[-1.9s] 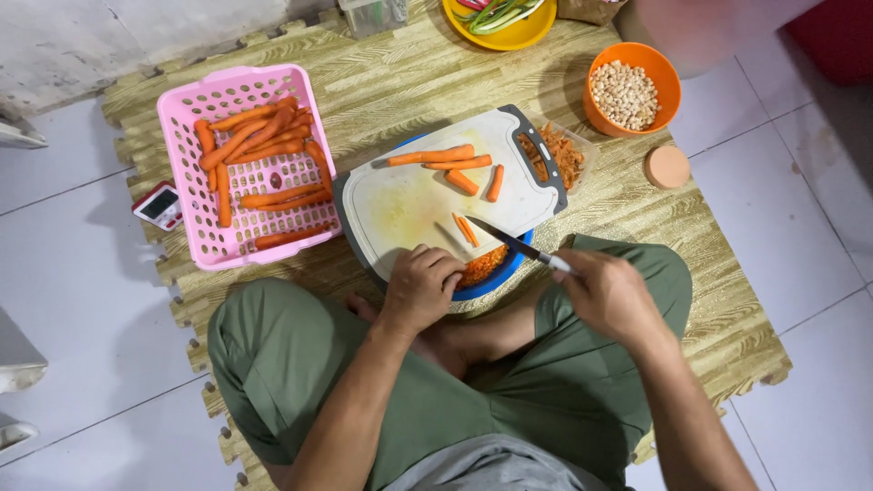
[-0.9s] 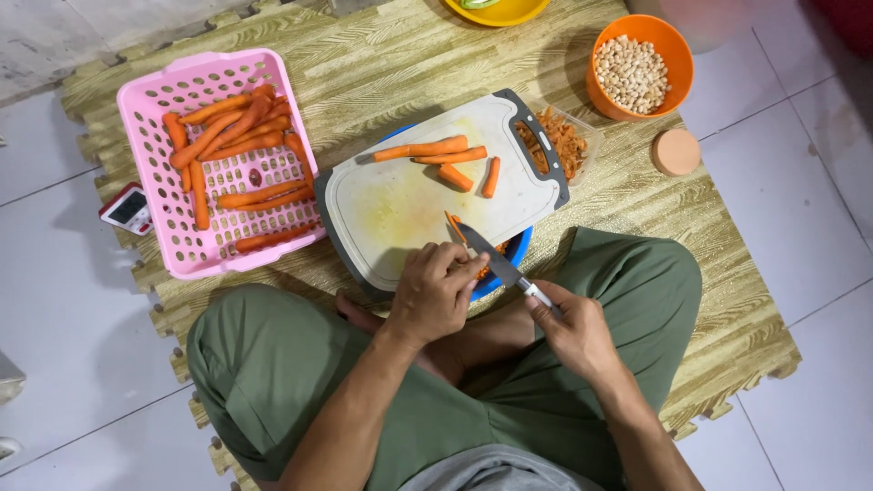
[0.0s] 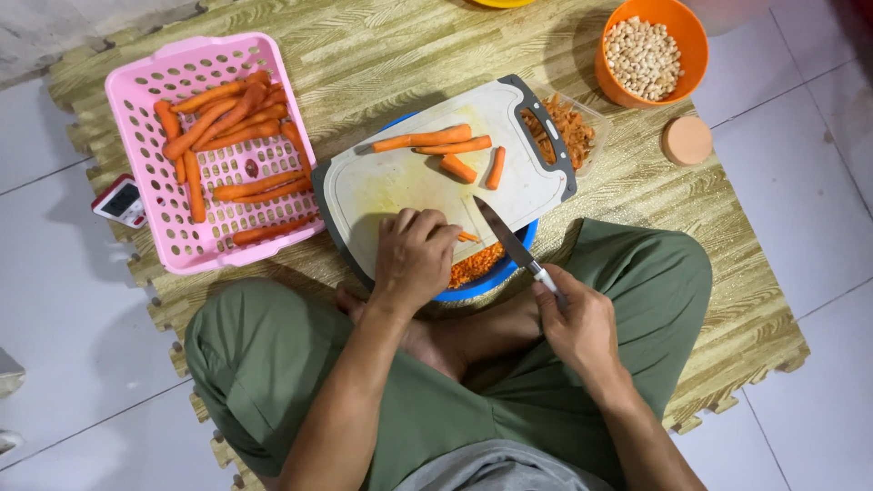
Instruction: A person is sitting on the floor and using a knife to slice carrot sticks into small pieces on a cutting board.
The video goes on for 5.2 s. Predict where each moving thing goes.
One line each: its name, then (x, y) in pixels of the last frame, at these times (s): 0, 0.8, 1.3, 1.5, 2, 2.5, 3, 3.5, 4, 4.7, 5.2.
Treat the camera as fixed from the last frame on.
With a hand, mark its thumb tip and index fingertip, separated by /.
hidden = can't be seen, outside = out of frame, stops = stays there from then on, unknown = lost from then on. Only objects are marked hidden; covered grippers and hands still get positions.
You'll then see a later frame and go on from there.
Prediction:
kitchen knife with white handle: (520, 252) (485, 268) (481, 274) (479, 275) (474, 261) (467, 261) stops
thin carrot sticks: (462, 236) (446, 238) (449, 234) (448, 233) (448, 237) hidden hidden hidden hidden hidden (439, 243)
left hand: (449, 238)/(458, 233) (454, 243)/(446, 235) (440, 242)/(447, 236) (441, 242)/(444, 237) (443, 243)/(445, 238) (442, 245)/(444, 240) (443, 243)/(442, 241) (439, 244)/(442, 243) (436, 245)/(442, 240) (435, 244)/(438, 241) (432, 248)/(436, 245)
right hand: (539, 292)/(541, 268) (505, 312)/(501, 284) (503, 321)/(503, 288) (504, 322)/(501, 288) (494, 306)/(489, 273) (485, 302)/(480, 269) (483, 306)/(479, 272) (484, 305)/(481, 272) (485, 312)/(479, 280) (478, 302)/(474, 268) (483, 307)/(477, 274)

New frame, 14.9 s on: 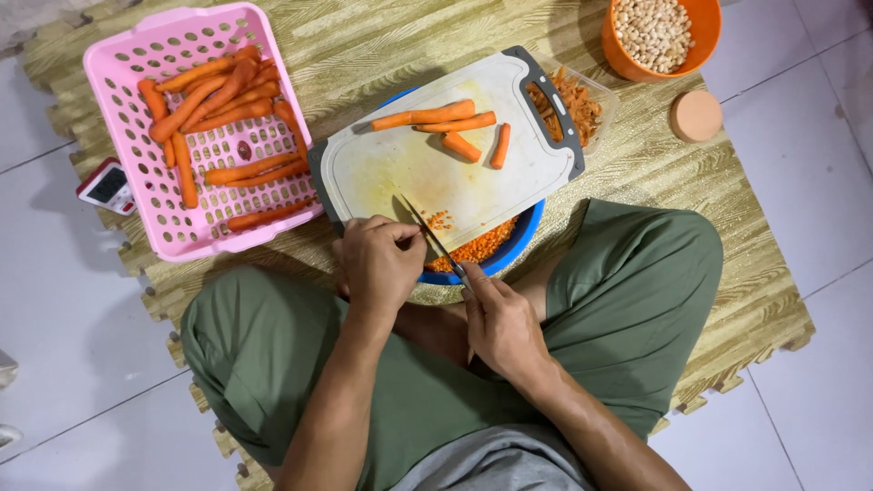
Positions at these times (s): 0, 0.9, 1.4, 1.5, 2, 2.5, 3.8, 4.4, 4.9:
kitchen knife with white handle: (447, 255) (494, 225) (502, 225) (505, 228) (509, 232) (515, 238) (538, 251) (526, 236) (554, 214)
left hand: (420, 239)/(420, 230) (421, 222)/(417, 206) (458, 227)/(472, 223) (462, 230)/(472, 225) (437, 223)/(445, 222) (443, 235)/(448, 227) (465, 227)/(468, 223) (450, 249)/(448, 245) (474, 255)/(470, 250)
right hand: (467, 294)/(459, 263) (523, 267)/(516, 239) (536, 234)/(523, 219) (543, 237)/(526, 222) (559, 234)/(541, 222) (569, 232)/(542, 225) (567, 260)/(563, 248) (540, 242)/(537, 242) (596, 248)/(595, 222)

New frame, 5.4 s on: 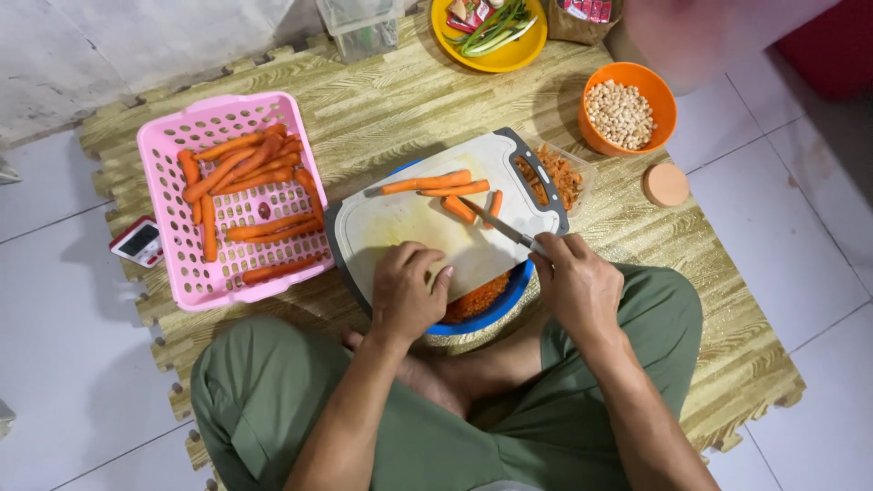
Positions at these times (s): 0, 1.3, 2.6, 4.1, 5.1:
kitchen knife with white handle: (511, 232) (487, 299) (470, 292) (459, 278) (468, 291)
short thick carrot chunk: (458, 209) (447, 256) (453, 248) (449, 250) (445, 251)
left hand: (450, 268)/(443, 258) (449, 280)/(444, 240) (444, 283)/(441, 248) (445, 281)/(441, 248) (442, 282)/(435, 252)
right hand: (534, 257)/(539, 240) (504, 339)/(508, 318) (489, 333)/(488, 297) (477, 315)/(479, 289) (488, 325)/(488, 300)

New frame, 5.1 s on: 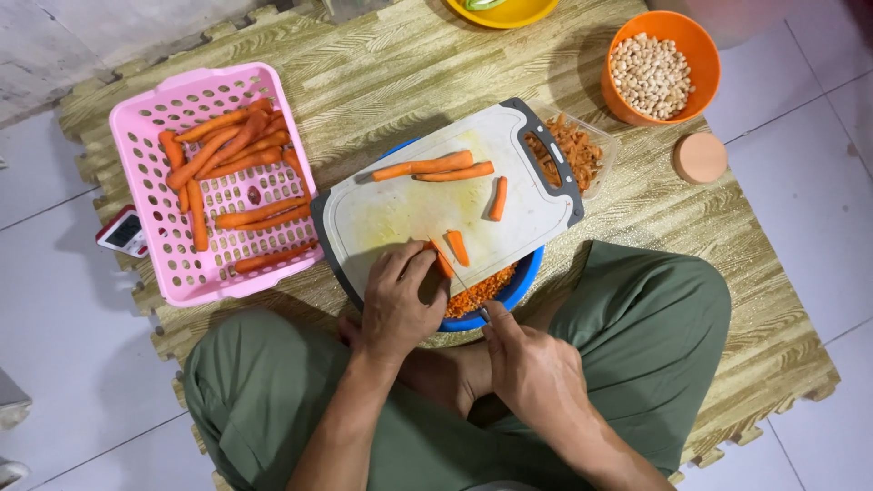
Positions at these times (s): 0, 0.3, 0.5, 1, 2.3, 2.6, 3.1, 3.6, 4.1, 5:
kitchen knife with white handle: (471, 295) (471, 292) (468, 291) (455, 281) (462, 281) (462, 283) (462, 283) (456, 275) (454, 272) (458, 281)
right hand: (492, 333)/(493, 305) (494, 327)/(497, 299) (490, 325)/(493, 300) (472, 321)/(470, 292) (483, 321)/(484, 289) (483, 321)/(483, 292) (479, 323)/(478, 294) (477, 315)/(472, 284) (473, 314)/(468, 283) (477, 322)/(470, 288)

